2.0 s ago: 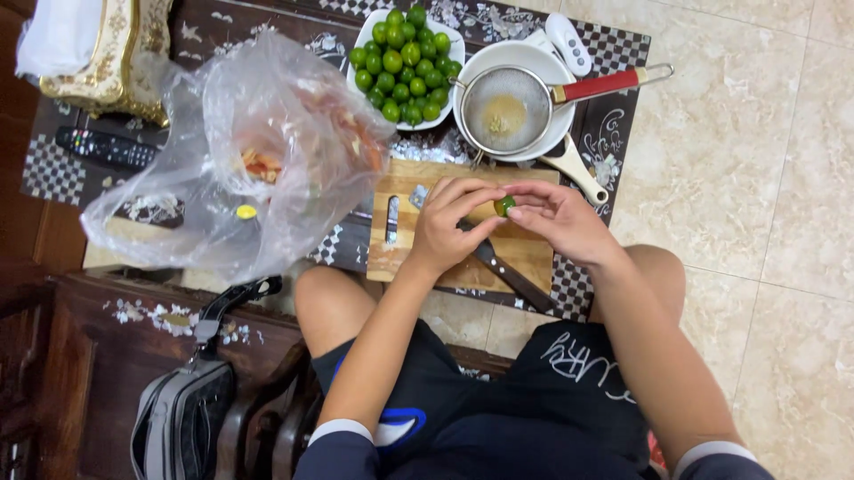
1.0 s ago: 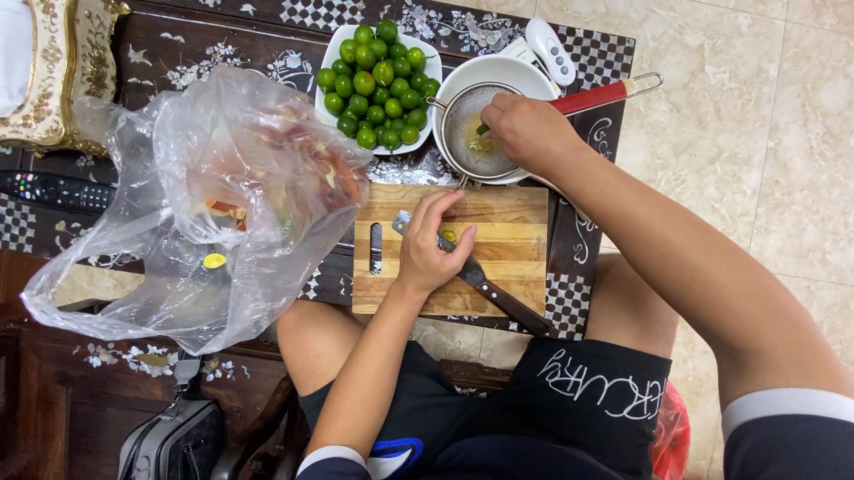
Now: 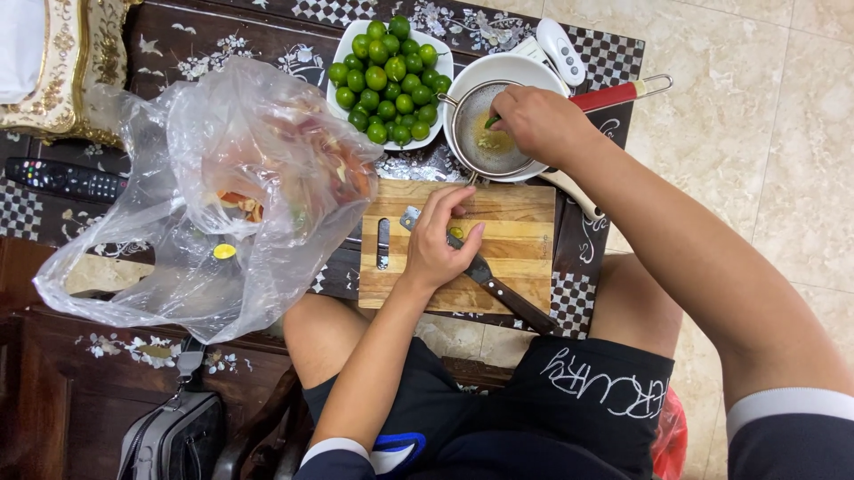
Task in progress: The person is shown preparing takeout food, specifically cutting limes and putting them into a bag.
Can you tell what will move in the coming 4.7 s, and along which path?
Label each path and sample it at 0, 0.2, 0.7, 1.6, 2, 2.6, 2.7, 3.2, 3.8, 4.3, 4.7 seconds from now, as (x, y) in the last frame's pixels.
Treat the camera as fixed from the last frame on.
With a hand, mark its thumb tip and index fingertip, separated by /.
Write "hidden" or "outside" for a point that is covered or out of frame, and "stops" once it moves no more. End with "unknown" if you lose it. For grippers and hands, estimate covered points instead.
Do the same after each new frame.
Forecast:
clear plastic bag of peels: (224, 200) (224, 200) (224, 200) (224, 200) (224, 200) (224, 200) (226, 213) (285, 177) (260, 192) (240, 200) (240, 200)
small green lime: (491, 121) (493, 117) (499, 112) (290, 213) stops
small lime end slice: (455, 233) (455, 233) (455, 233) (455, 233) (382, 229) (231, 220) (256, 187) stops
left hand: (480, 224)/(470, 187) (480, 224)/(471, 187) (474, 225)/(465, 189) (420, 197)/(422, 171) (425, 202)/(417, 174) (447, 216)/(422, 184) (442, 214)/(419, 183) (466, 207)/(464, 201) (464, 208)/(460, 191) (464, 210)/(459, 187) (432, 182)/(439, 165)
right hand: (495, 126)/(504, 115) (492, 124)/(506, 113) (489, 124)/(506, 112) (422, 169)/(420, 159) (466, 235)/(469, 224) (227, 230)/(212, 221) (264, 213)/(259, 200) (348, 228)/(355, 211) (324, 229)/(324, 219) (333, 203)/(335, 192) (485, 312)/(495, 278)

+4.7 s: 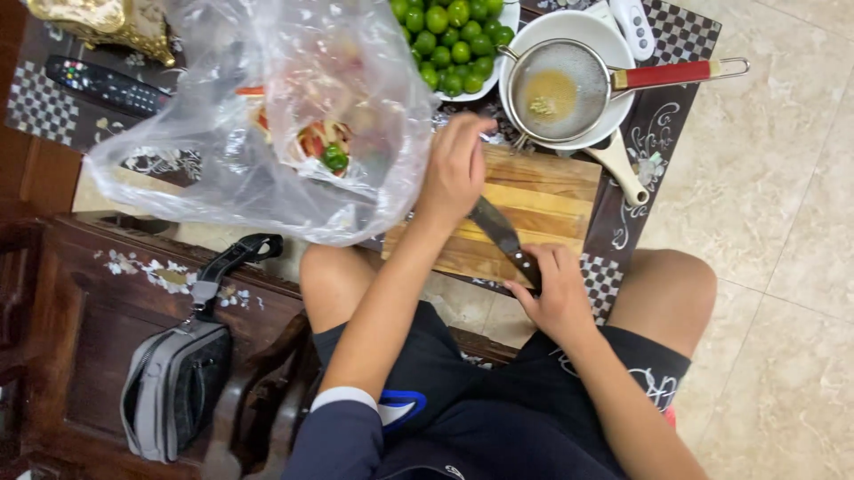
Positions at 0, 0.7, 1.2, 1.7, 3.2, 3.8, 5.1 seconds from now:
knife with wooden handle: (507, 243) (537, 256) (536, 246) (503, 232) (508, 226) (521, 243) (521, 243)
small green lime: hidden (486, 177) (493, 218) (488, 219) (480, 215) (546, 187) (560, 87)
small lime end slice: hidden hidden hidden hidden (499, 190) hidden (484, 175)
left hand: (478, 141)/(490, 122) (481, 181)/(486, 158) (491, 228)/(492, 213) (489, 228)/(479, 215) (483, 229)/(480, 205) (548, 199)/(549, 173) (497, 171)/(495, 152)
right hand: (511, 282)/(527, 248) (555, 316)/(552, 307) (549, 308)/(552, 294) (522, 299)/(531, 277) (538, 291)/(546, 262) (557, 192)/(545, 172) (558, 92)/(572, 82)

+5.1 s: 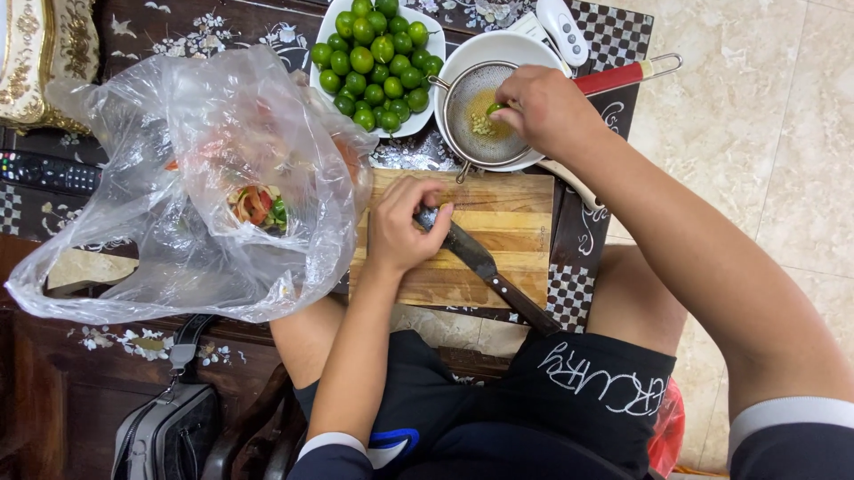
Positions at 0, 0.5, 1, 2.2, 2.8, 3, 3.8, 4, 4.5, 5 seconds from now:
small green lime: (495, 111) (496, 103) (489, 107) hidden (500, 114) (496, 109) (414, 86) (235, 190) hidden hidden
small lime end slice: (434, 209) (445, 207) (450, 204) hidden hidden hidden hidden hidden hidden hidden
left hand: (445, 204)/(438, 187) (451, 218)/(446, 200) (461, 211)/(443, 201) (241, 249)/(218, 223) (474, 261)/(481, 246) (466, 250)/(469, 225) (462, 254)/(462, 221) (462, 254)/(457, 228) (457, 242)/(453, 209) (435, 226)/(428, 194)
right hand: (494, 116)/(506, 104) (496, 112)/(504, 96) (486, 116)/(502, 103) (486, 116)/(504, 106) (505, 118)/(502, 95) (498, 118)/(500, 98) (424, 104)/(431, 81) (246, 193)/(244, 170) (365, 83)/(369, 72) (406, 113)/(400, 108)

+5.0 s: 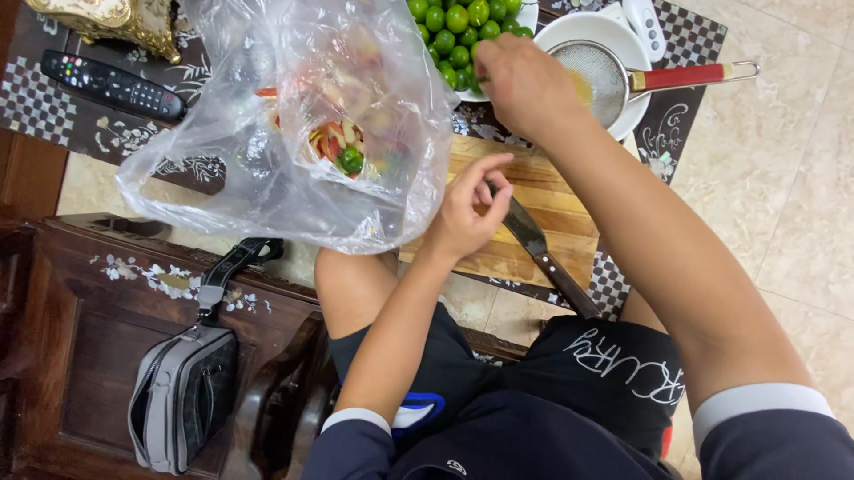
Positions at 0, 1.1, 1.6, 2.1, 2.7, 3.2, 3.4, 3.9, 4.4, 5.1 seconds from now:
knife with wooden handle: (536, 245) (536, 245) (546, 245) (516, 243) (512, 250) (507, 244) (513, 248) (520, 215) (530, 234) (530, 234)
small green lime: hidden (525, 243) (496, 234) (493, 227) (494, 224) (491, 226) (492, 228) (498, 226) (559, 210) (581, 85)
left hand: (510, 195)/(511, 161) (524, 247)/(518, 232) (496, 243)/(495, 222) (494, 236)/(488, 219) (493, 233)/(488, 215) (489, 237)/(486, 221) (489, 236)/(487, 218) (499, 239)/(490, 216) (568, 225)/(563, 197) (552, 199)/(547, 166)
right hand: (492, 80)/(488, 75) (532, 250)/(534, 226) (565, 298)/(575, 277) (532, 306)/(540, 286) (530, 316)/(542, 297) (530, 307)/(539, 279) (542, 310)/(545, 283) (551, 273)/(557, 246) (573, 212)/(554, 197) (578, 96)/(589, 76)

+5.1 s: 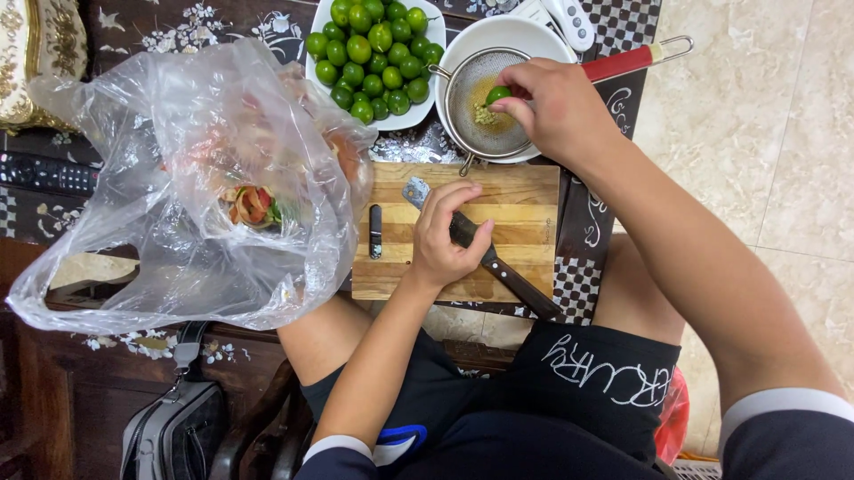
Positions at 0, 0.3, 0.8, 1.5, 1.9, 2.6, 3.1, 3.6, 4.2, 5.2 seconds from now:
small green lime: (498, 96) (488, 102) (488, 97) (489, 100) (493, 100) (485, 105) (486, 93) (487, 134) hidden hidden
left hand: (489, 218)/(473, 189) (491, 223)/(477, 192) (491, 224)/(478, 192) (490, 224)/(480, 192) (491, 225)/(482, 192) (491, 230)/(481, 194) (491, 229)/(482, 192) (484, 230)/(475, 194) (482, 228)/(469, 200) (465, 212)/(456, 183)
right hand: (496, 108)/(504, 86) (487, 110)/(500, 94) (496, 105)/(495, 87) (487, 108)/(501, 93) (493, 112)/(504, 90) (491, 110)/(495, 97) (482, 100)/(502, 94) (482, 137)/(495, 124) (224, 218)/(201, 190) (380, 121)/(363, 90)

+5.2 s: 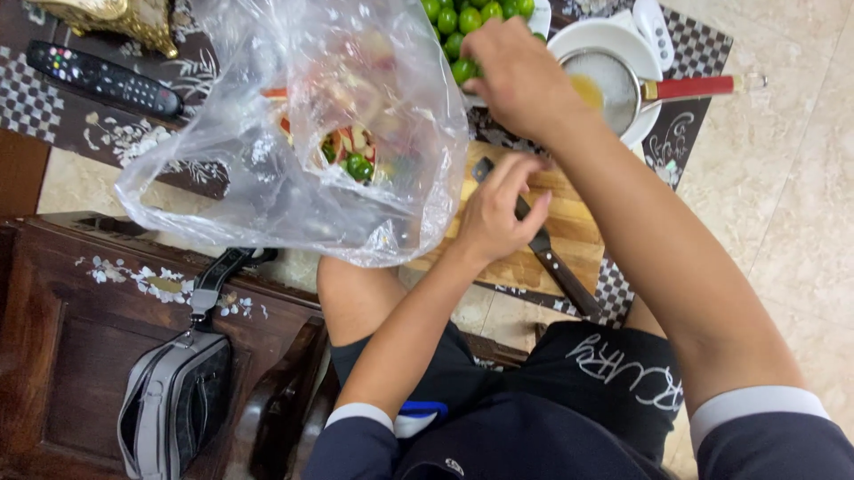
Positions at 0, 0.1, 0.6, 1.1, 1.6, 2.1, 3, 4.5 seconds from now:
knife with wooden handle: (540, 243) (540, 243) (540, 243) (565, 255) (530, 258) (524, 247) (555, 286) (560, 225)
small green lime: (466, 71) (500, 74) (548, 256) (506, 236) (503, 236) (504, 234) (501, 239) (581, 80)
left hand: (547, 196)/(546, 166) (540, 193)/(537, 167) (546, 271)/(555, 250) (507, 246)/(503, 226) (503, 245)/(496, 230) (504, 245)/(496, 229) (503, 248)/(497, 229) (572, 200)/(576, 168)
right hand: (474, 95)/(470, 60) (501, 103)/(509, 69) (554, 257)/(541, 242) (567, 318)/(569, 305) (539, 317)/(545, 300) (534, 313)/(544, 292) (568, 350)/(572, 330) (577, 86)/(591, 75)

